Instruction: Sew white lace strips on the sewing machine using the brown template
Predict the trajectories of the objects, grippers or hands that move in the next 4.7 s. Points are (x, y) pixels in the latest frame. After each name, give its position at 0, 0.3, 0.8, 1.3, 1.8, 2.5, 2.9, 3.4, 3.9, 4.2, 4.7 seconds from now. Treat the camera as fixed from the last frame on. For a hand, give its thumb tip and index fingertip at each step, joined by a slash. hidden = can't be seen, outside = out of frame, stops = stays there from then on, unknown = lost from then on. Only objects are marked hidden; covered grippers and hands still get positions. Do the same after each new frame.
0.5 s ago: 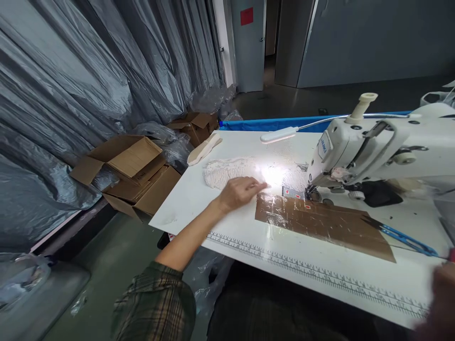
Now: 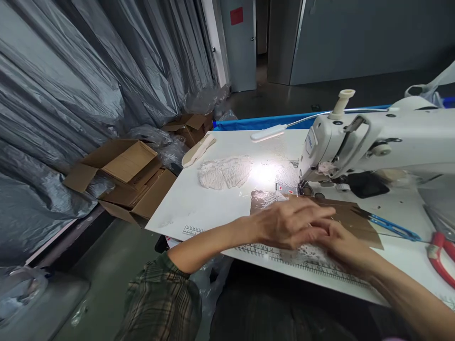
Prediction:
white lace piece: (313, 254) (317, 268) (306, 210) (310, 211) (290, 215) (286, 212) stops
left hand: (327, 244)/(335, 220) (308, 246)/(303, 249) (279, 197)/(275, 190) (289, 224)/(294, 210) (296, 207)/(286, 192) (288, 207)/(279, 191) (288, 209)/(277, 190) stops
right hand: (300, 235)/(295, 233) (324, 265)/(300, 244) (321, 209)/(323, 209) (335, 198)/(337, 206) (298, 204)/(293, 189) (308, 211)/(294, 200) (308, 214)/(295, 205) (307, 213)/(293, 198) (313, 215)/(295, 204) (308, 220)/(291, 213) (308, 220)/(292, 213)

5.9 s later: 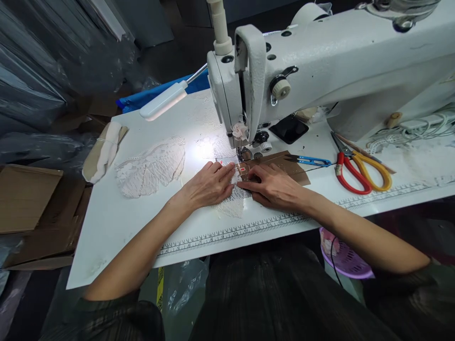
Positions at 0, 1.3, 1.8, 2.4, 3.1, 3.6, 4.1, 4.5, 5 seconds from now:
white lace piece: (232, 196) (237, 185) (240, 184) (239, 181) (228, 167) (233, 171) (230, 164) (230, 165) (231, 167)
left hand: (233, 187)/(237, 181) (239, 175)/(239, 163) (239, 181)/(239, 174) (238, 170)/(237, 162) (213, 155)/(214, 146) (229, 182)/(233, 179) (235, 182)/(238, 184) (234, 179)/(237, 180) (233, 176)/(236, 174)
right hand: (252, 191)/(237, 186) (252, 181)/(241, 175) (253, 181)/(239, 175) (249, 173)/(240, 167) (270, 129)/(282, 122) (265, 132)/(280, 121) (266, 135)/(279, 126) (255, 174)/(248, 173) (260, 167)/(253, 168)

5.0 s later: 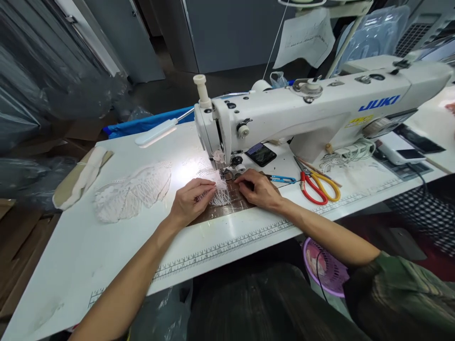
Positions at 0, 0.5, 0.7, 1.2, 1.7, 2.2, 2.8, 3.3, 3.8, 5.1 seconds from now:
left hand: (216, 194)/(219, 192) (222, 201)/(222, 201) (221, 199)/(221, 201) (219, 201)/(223, 202) (220, 201)/(223, 203) (219, 201)/(223, 203) (221, 201)/(223, 203) (220, 200)/(222, 204) (220, 201)/(222, 205) (224, 211)/(223, 205)
right hand: (240, 185)/(234, 186) (236, 189)/(225, 186) (235, 191)/(223, 187) (234, 192)/(224, 187) (233, 194)/(222, 190) (238, 186)/(227, 184) (238, 185)/(226, 182) (236, 189)/(225, 188) (237, 188)/(225, 185) (235, 195)/(224, 193)

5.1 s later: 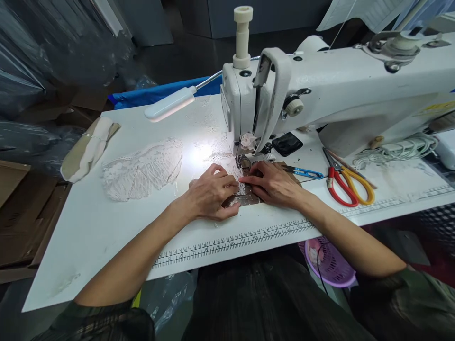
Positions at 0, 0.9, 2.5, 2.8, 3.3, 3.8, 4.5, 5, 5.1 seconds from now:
white lace piece: (229, 169) (223, 159) (217, 143) (223, 145) (190, 157) (145, 177) (143, 172) stops
white lace piece: hidden hidden hidden hidden hidden hidden (263, 236) (244, 189) (247, 188)
left hand: (240, 202)/(239, 194) (240, 197)/(241, 179) (240, 188)/(239, 162) (229, 161)/(231, 148) (204, 151)/(194, 146) (174, 173)/(175, 181) (247, 248)/(264, 238) (220, 184)/(226, 176) (226, 190)/(232, 183)
right hand: (252, 185)/(240, 181) (250, 181)/(238, 173) (256, 172)/(249, 168) (255, 177)/(251, 167) (256, 180)/(250, 167) (255, 181)/(249, 174) (271, 222)/(266, 229) (262, 170)/(268, 173) (261, 172)/(269, 174)

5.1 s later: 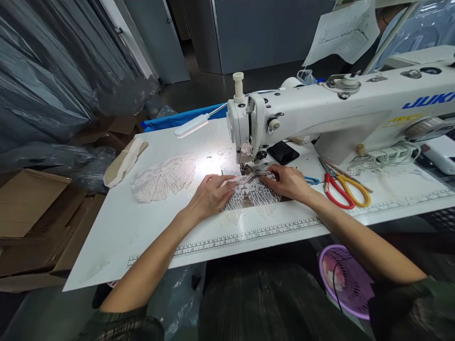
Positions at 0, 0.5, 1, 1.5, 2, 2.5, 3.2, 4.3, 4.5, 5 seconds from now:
white lace piece: (250, 191) (241, 201) (231, 197) (228, 197) (228, 198) (227, 198) (227, 197) (229, 196) (230, 196) (231, 192)
left hand: (231, 192)/(237, 187) (233, 192)/(228, 181) (227, 196)/(220, 179) (225, 191)/(218, 180) (224, 194)/(217, 180) (225, 195)/(217, 180) (225, 194)/(217, 179) (242, 221)/(240, 222) (242, 223)/(242, 219) (240, 219)/(243, 216)
right hand: (262, 178)/(269, 179) (232, 186)/(233, 186) (247, 189)/(240, 186) (248, 187)/(239, 183) (249, 190)/(238, 187) (250, 190)/(238, 187) (251, 191)/(239, 189) (247, 189)/(238, 181) (252, 188)/(239, 184) (253, 193)/(241, 192)

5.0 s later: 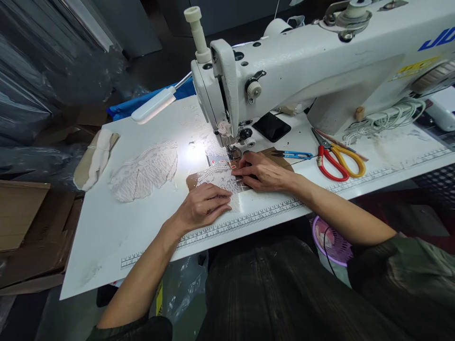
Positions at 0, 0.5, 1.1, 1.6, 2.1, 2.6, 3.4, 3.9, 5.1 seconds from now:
white lace piece: (218, 180) (218, 180) (224, 187) (221, 183) (219, 182) (226, 188) stops
left hand: (230, 207)/(233, 204) (229, 204)/(230, 204) (225, 186)/(228, 176) (222, 203)/(224, 196) (221, 202)/(222, 201) (230, 190)/(229, 177) (227, 173)/(224, 164) (227, 173)/(221, 155) (226, 169)/(223, 153)
right hand: (242, 178)/(230, 178) (245, 184)/(231, 185) (244, 184)/(230, 185) (243, 184)/(231, 185) (243, 184)/(231, 185) (244, 184)/(231, 185) (227, 172)/(226, 167) (227, 172)/(224, 158) (231, 169)/(227, 158)

